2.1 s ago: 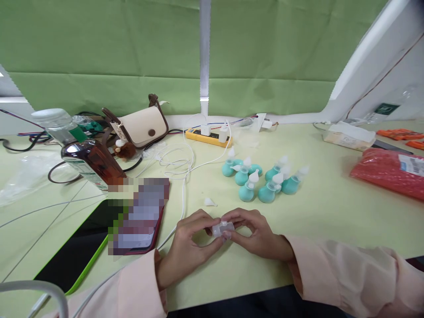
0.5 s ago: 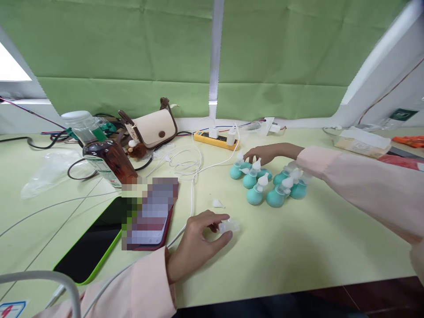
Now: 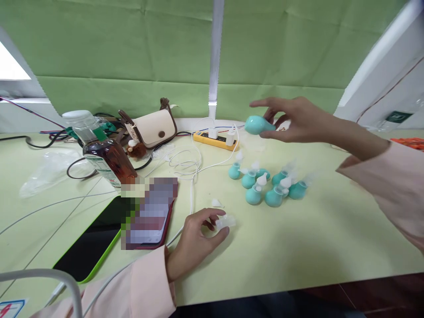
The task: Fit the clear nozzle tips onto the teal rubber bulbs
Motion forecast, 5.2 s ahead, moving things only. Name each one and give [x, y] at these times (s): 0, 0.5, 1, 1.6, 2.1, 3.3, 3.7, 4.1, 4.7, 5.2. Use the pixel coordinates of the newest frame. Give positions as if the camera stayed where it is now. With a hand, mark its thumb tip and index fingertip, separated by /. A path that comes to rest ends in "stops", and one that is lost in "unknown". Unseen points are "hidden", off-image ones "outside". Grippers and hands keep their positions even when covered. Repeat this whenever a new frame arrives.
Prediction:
teal rubber bulb: [257, 125] [249, 211] [243, 214] [240, 224] [241, 229] [230, 242] [230, 238] [229, 238] [199, 216] [199, 220]
clear plastic nozzle chamber: [225, 223] [221, 215] [223, 215] [220, 212] [222, 216] [216, 236] [213, 234] [212, 233] [204, 202] [220, 214]
translucent white nozzle tip: [217, 203] [217, 203] [217, 203] [217, 203] [217, 203] [217, 203] [217, 203] [217, 203] [227, 207] [238, 210]
left hand: [225, 228]/[226, 217] [222, 221]/[222, 205] [225, 223]/[228, 206] [218, 215]/[223, 222] [222, 218]/[224, 234] [212, 214]/[206, 241] [209, 214]/[202, 240] [217, 216]/[205, 236] [207, 206]/[201, 201] [217, 220]/[214, 212]
right hand: [261, 137]/[251, 116] [246, 223]/[258, 204] [239, 223]/[239, 207] [233, 231]/[232, 218] [236, 232]/[232, 221] [222, 247]/[222, 231] [219, 249]/[220, 239] [221, 236]/[219, 234] [222, 221]/[212, 206] [242, 213]/[232, 205]

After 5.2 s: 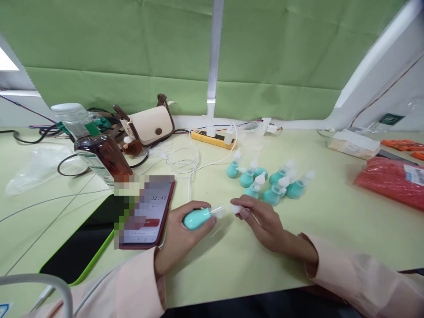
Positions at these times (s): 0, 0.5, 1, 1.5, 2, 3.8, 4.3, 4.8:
teal rubber bulb: [196, 219] [202, 225] [203, 228] [205, 234] [207, 234] [208, 218] [218, 232] [204, 212]
clear plastic nozzle chamber: [217, 213] [223, 226] [223, 227] [223, 233] [225, 227] [218, 205] [228, 226] [212, 202]
translucent white nozzle tip: [236, 209] [237, 222] [234, 226] [234, 231] [237, 222] [226, 199] [237, 224] [218, 199]
left hand: [214, 219]/[212, 211] [223, 232]/[221, 219] [224, 232]/[222, 226] [226, 238]/[227, 233] [225, 241]/[226, 226] [213, 217]/[217, 208] [230, 235]/[227, 231] [215, 206]/[213, 203]
right hand: [240, 212]/[230, 204] [239, 232]/[233, 219] [237, 233]/[235, 234] [236, 245]/[236, 239] [233, 237]/[228, 220] [234, 237]/[236, 224] [228, 207]/[240, 228] [222, 196]/[232, 208]

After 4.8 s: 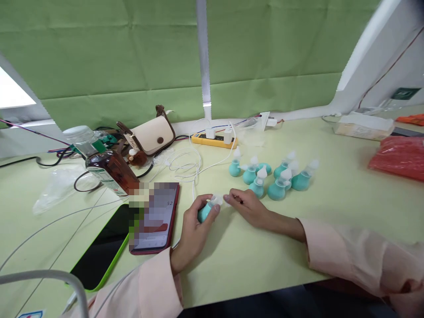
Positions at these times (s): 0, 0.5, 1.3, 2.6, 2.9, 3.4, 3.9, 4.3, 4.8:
teal rubber bulb: [205, 212] [204, 209] [215, 216] [205, 194] [207, 197] [199, 197] stops
clear plastic nozzle chamber: [215, 202] [215, 198] [228, 208] [228, 195] [224, 196] [224, 204] [229, 213] stops
left hand: [218, 206]/[216, 203] [217, 204]/[213, 197] [231, 217]/[230, 215] [209, 205]/[218, 194] [209, 208]/[215, 193] [222, 213]/[222, 211] [230, 222]/[229, 221] [228, 223]/[232, 221] [229, 221]/[232, 221]
right hand: [224, 195]/[237, 207] [223, 199]/[224, 197] [221, 197]/[234, 214] [227, 184]/[237, 204] [225, 184]/[225, 204] [224, 193]/[223, 203] [229, 201]/[228, 217] [232, 203]/[225, 207] [233, 208]/[226, 208]

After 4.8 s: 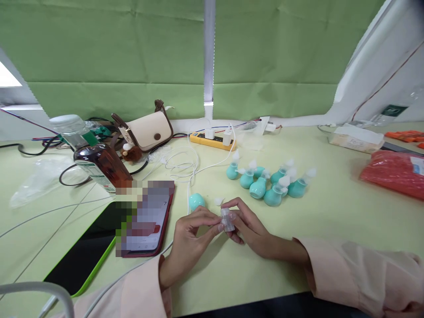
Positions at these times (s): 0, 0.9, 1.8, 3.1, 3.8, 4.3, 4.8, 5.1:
clear plastic nozzle chamber: [227, 220] [227, 222] [225, 221] [213, 196] [213, 185] stops
teal rubber bulb: [258, 189] [258, 189] [258, 189] [258, 189] hidden hidden [248, 206] [231, 233]
clear plastic nozzle chamber: [264, 178] [264, 178] [264, 178] [264, 178] hidden hidden hidden [213, 213]
translucent white nozzle tip: [266, 174] [266, 174] [266, 174] [266, 174] hidden hidden hidden [205, 204]
left hand: [225, 226]/[229, 227] [217, 225]/[224, 230] [218, 225]/[226, 215] [212, 219]/[214, 221] [212, 219]/[212, 221] [220, 229]/[224, 220] [216, 220]/[218, 214] [202, 205]/[211, 231]
right hand: [230, 213]/[223, 212] [228, 212]/[223, 215] [226, 208]/[223, 212] [223, 199]/[222, 198] [259, 190]/[247, 190] [265, 198]/[252, 197] [253, 210]/[244, 210] [243, 250]/[235, 247]

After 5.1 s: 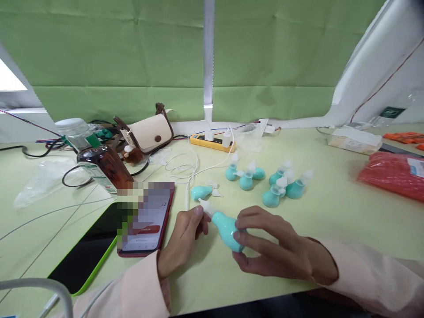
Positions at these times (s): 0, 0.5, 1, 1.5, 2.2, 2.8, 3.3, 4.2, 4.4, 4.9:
teal rubber bulb: [229, 231] [230, 236] [233, 237] [238, 222] [237, 235] [232, 193] [230, 184] stops
clear plastic nozzle chamber: [211, 212] [216, 230] [214, 234] [221, 214] [220, 234] [220, 222] [221, 221] [225, 219] stops
translucent white nozzle tip: [203, 204] [208, 222] [202, 222] [205, 205] stops
left hand: [201, 205]/[210, 230] [217, 224]/[213, 239] [205, 209]/[199, 231] [204, 215]/[209, 198] [227, 231]/[213, 250] [226, 232]/[224, 216] [225, 232]/[224, 204] [218, 224]/[230, 223] [217, 226]/[227, 228] [218, 223]/[224, 227]
right hand: [241, 249]/[232, 245] [222, 253]/[220, 231] [225, 245]/[224, 234] [228, 224]/[231, 219] [226, 256]/[235, 247] [235, 202]/[230, 188] [225, 227]/[223, 221] [225, 237]/[225, 220] [223, 230]/[225, 218] [223, 233]/[224, 221]

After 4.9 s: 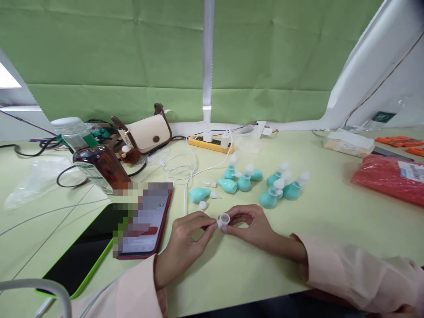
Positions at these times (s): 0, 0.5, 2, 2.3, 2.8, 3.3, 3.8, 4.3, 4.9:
clear plastic nozzle chamber: [223, 221] [222, 222] [217, 205] stops
teal rubber bulb: [268, 201] [268, 201] [268, 201] [270, 201] [258, 202] [236, 237] [244, 232] [237, 238] [235, 244]
clear plastic nozzle chamber: [274, 192] [274, 192] [275, 190] [279, 189] [261, 199] [218, 235] [223, 229] [217, 235] [216, 242]
translucent white nozzle tip: [279, 184] [279, 184] [281, 184] [285, 181] [263, 194] [209, 235] hidden hidden hidden
left hand: [216, 224]/[222, 229] [213, 227]/[215, 234] [215, 231]/[217, 234] [215, 231]/[218, 232] [214, 228]/[217, 226] [213, 216]/[203, 244] [212, 218]/[208, 219] [218, 229]/[214, 237] [218, 230]/[209, 254]
right hand: [221, 234]/[222, 223] [220, 235]/[222, 224] [278, 190]/[281, 178] [277, 187]/[280, 173] [260, 205]/[257, 198] [227, 248]/[224, 233] [232, 237]/[231, 226] [226, 248]/[223, 233] [223, 252]/[222, 240]

